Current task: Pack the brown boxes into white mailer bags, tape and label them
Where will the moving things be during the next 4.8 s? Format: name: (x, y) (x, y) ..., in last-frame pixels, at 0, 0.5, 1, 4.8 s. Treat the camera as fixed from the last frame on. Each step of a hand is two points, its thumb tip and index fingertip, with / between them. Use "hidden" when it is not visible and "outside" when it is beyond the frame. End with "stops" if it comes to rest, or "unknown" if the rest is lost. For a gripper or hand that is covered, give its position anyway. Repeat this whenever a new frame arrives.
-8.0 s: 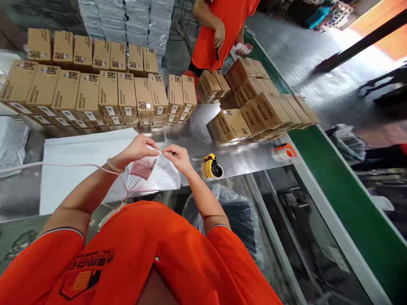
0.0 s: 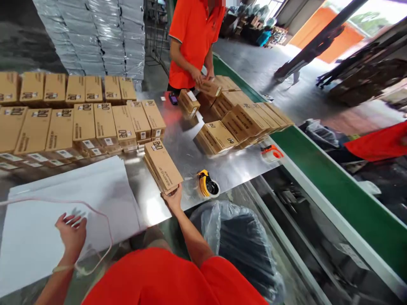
brown cardboard box: hidden (143, 164) (165, 174) hidden
left hand: (87, 216)/(68, 217) (53, 249)/(45, 244) (78, 251)/(80, 242) unknown

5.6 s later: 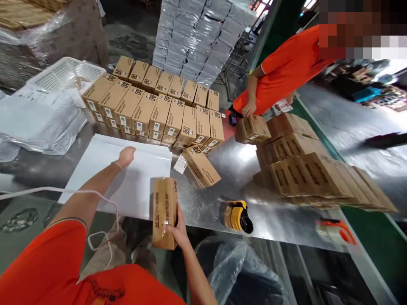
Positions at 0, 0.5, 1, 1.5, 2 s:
brown cardboard box: (165, 213) (158, 208) (155, 170) (162, 176) (161, 208)
white mailer bag with black lining: (121, 178) (120, 168) (113, 140) (115, 154) (117, 163)
right hand: (161, 226)/(174, 199) (151, 227)/(167, 204) (150, 184)/(163, 171) (159, 189)/(172, 172) (156, 229)/(172, 204)

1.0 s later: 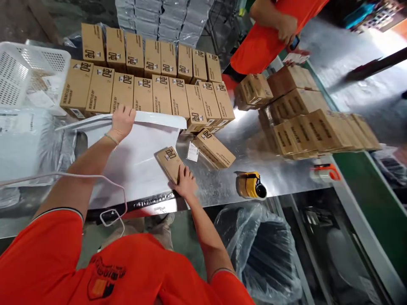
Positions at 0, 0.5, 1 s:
brown cardboard box: (172, 167) (181, 172) (189, 201)
white mailer bag with black lining: (132, 161) (130, 166) (136, 175)
left hand: (131, 112)/(135, 117) (138, 189)/(137, 188) (146, 200)/(145, 203)
right hand: (171, 182)/(180, 166) (182, 185)/(189, 165) (191, 221)/(197, 195)

